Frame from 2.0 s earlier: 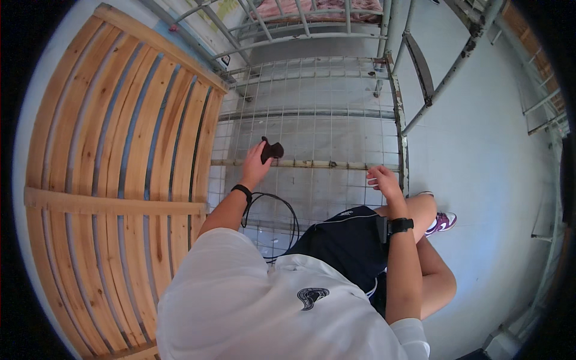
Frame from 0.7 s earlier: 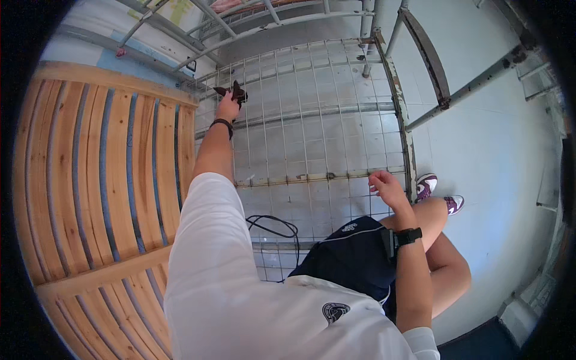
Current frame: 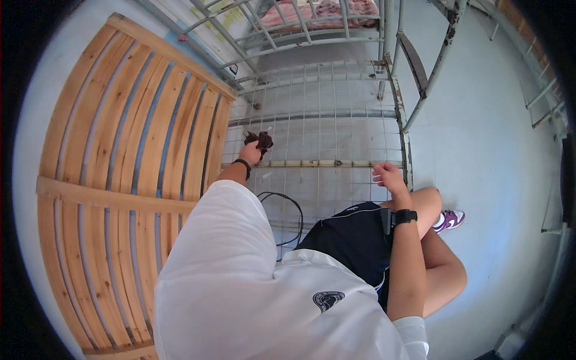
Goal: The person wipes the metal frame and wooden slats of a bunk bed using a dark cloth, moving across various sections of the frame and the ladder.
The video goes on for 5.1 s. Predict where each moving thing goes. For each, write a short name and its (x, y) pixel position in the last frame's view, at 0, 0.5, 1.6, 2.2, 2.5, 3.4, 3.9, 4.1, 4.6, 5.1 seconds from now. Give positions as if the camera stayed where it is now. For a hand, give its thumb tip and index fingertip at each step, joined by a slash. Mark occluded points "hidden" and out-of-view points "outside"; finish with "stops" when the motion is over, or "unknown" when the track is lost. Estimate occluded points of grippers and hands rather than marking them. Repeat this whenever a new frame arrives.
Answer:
dark brown cloth: (260, 141) (269, 172) (282, 152) (255, 103) (245, 100) (246, 144) (243, 158) (271, 151) (298, 153) (299, 155)
left hand: (261, 148)/(263, 140) (267, 163)/(265, 166) (278, 143)/(276, 141) (262, 109)/(256, 97) (261, 105)/(258, 96) (244, 165)/(252, 153) (257, 165)/(256, 154) (289, 160)/(289, 149) (314, 164)/(303, 142) (308, 156)/(302, 147)

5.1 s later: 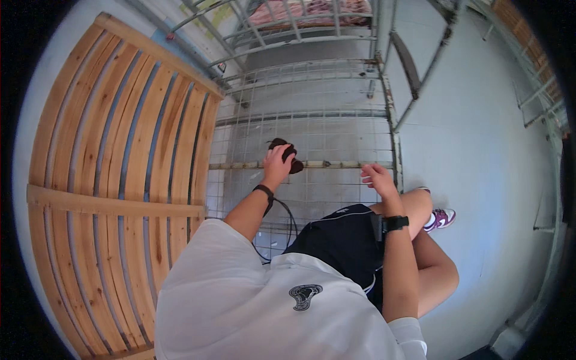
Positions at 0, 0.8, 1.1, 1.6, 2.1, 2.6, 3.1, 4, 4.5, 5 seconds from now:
dark brown cloth: (287, 155) (218, 156) (248, 154) (283, 170) (320, 107) (344, 93) (366, 82) (374, 173) (343, 63) (347, 66)
left hand: (296, 156)/(290, 147) (227, 154)/(222, 153) (251, 154)/(247, 154) (290, 162)/(278, 159) (330, 100)/(324, 91) (356, 63)/(359, 58) (370, 97)/(376, 92) (370, 185)/(380, 179) (353, 72)/(352, 64) (356, 77)/(354, 67)
right hand: (365, 166)/(363, 171) (360, 166)/(359, 171) (363, 163)/(361, 168) (361, 163)/(358, 167) (356, 164)/(355, 166) (339, 156)/(337, 158) (355, 156)/(351, 158) (394, 154)/(387, 158) (380, 151)/(375, 152) (360, 155)/(356, 159)

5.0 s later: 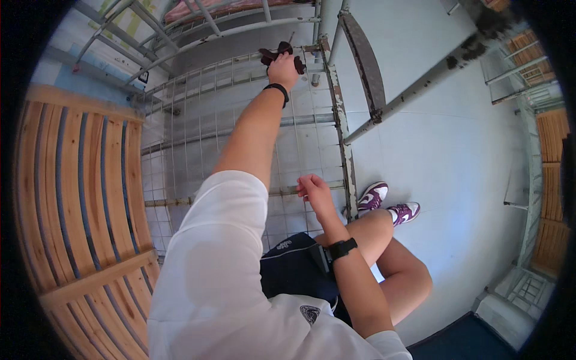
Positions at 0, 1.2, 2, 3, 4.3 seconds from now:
dark brown cloth: (283, 57) (301, 196) (273, 45) (276, 111) (284, 171)
left hand: (294, 69)/(291, 56) (304, 217)/(315, 193) (272, 51)/(264, 44) (279, 136)/(278, 118) (302, 203)/(301, 177)
right hand: (303, 177)/(299, 182) (345, 179)/(338, 181) (323, 185)/(315, 189) (329, 180)/(322, 183) (325, 187)/(319, 189)

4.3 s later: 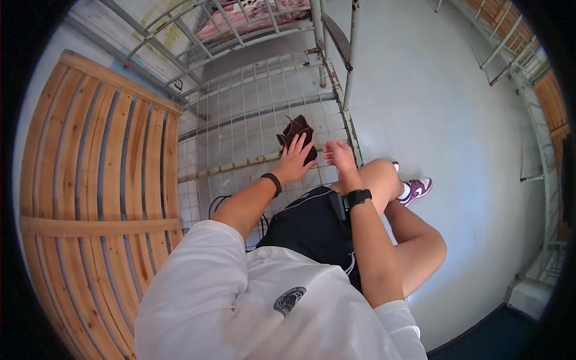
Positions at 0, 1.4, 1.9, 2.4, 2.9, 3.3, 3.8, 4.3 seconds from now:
dark brown cloth: (298, 137) (298, 135) (300, 143) (258, 73) (272, 76) (280, 97) (283, 129) (286, 138)
left hand: (315, 164)/(312, 142) (313, 145)/(306, 132) (304, 157)/(295, 133) (274, 81)/(262, 69) (275, 90)/(271, 76) (278, 112)/(280, 100) (281, 146)/(287, 131) (282, 154)/(289, 138)
right hand: (330, 141)/(326, 146) (326, 144)/(323, 149) (322, 145)/(319, 152) (317, 140)/(314, 145) (310, 135)/(306, 141) (326, 139)/(323, 143) (328, 137)/(328, 145) (322, 144)/(329, 158)

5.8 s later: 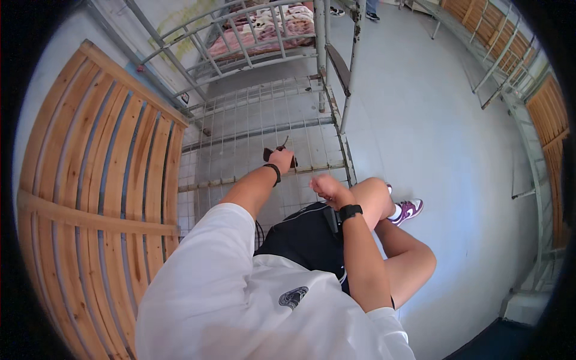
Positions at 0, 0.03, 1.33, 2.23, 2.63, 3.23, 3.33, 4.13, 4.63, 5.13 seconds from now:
dark brown cloth: (280, 157) (280, 156) (285, 164) (276, 95) (275, 115) (277, 152) (275, 157) (249, 89) (248, 95) (251, 120)
left hand: (285, 162)/(287, 156) (285, 161)/(287, 156) (290, 161)/(283, 157) (272, 100)/(268, 97) (275, 127)/(271, 119) (275, 169)/(274, 157) (278, 175)/(277, 164) (253, 97)/(245, 91) (257, 105)/(252, 95) (252, 140)/(253, 128)
right hand: (312, 182)/(315, 187) (313, 182)/(314, 187) (309, 183)/(308, 190) (302, 177)/(304, 182) (308, 175)/(308, 181) (306, 181)/(307, 187) (310, 182)/(309, 187) (309, 178)/(311, 185) (301, 168)/(303, 177) (308, 172)/(309, 180)

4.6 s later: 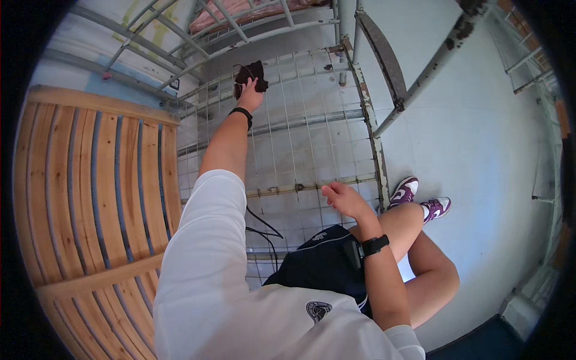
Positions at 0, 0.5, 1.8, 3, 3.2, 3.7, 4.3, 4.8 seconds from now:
dark brown cloth: (251, 78) (257, 115) (276, 189) (247, 106) (243, 91) (249, 89) (255, 132) (257, 174)
left hand: (264, 91)/(257, 78) (261, 140)/(261, 123) (289, 225)/(273, 199) (242, 100)/(239, 98) (260, 93)/(248, 84) (259, 102)/(250, 84) (257, 158)/(258, 136) (255, 200)/(260, 179)
right hand: (324, 189)/(327, 195) (333, 191)/(333, 197) (343, 192)/(341, 196) (337, 203)/(339, 205) (331, 202)/(334, 204) (330, 199)/(332, 200) (338, 189)/(336, 193) (339, 191)/(337, 195)

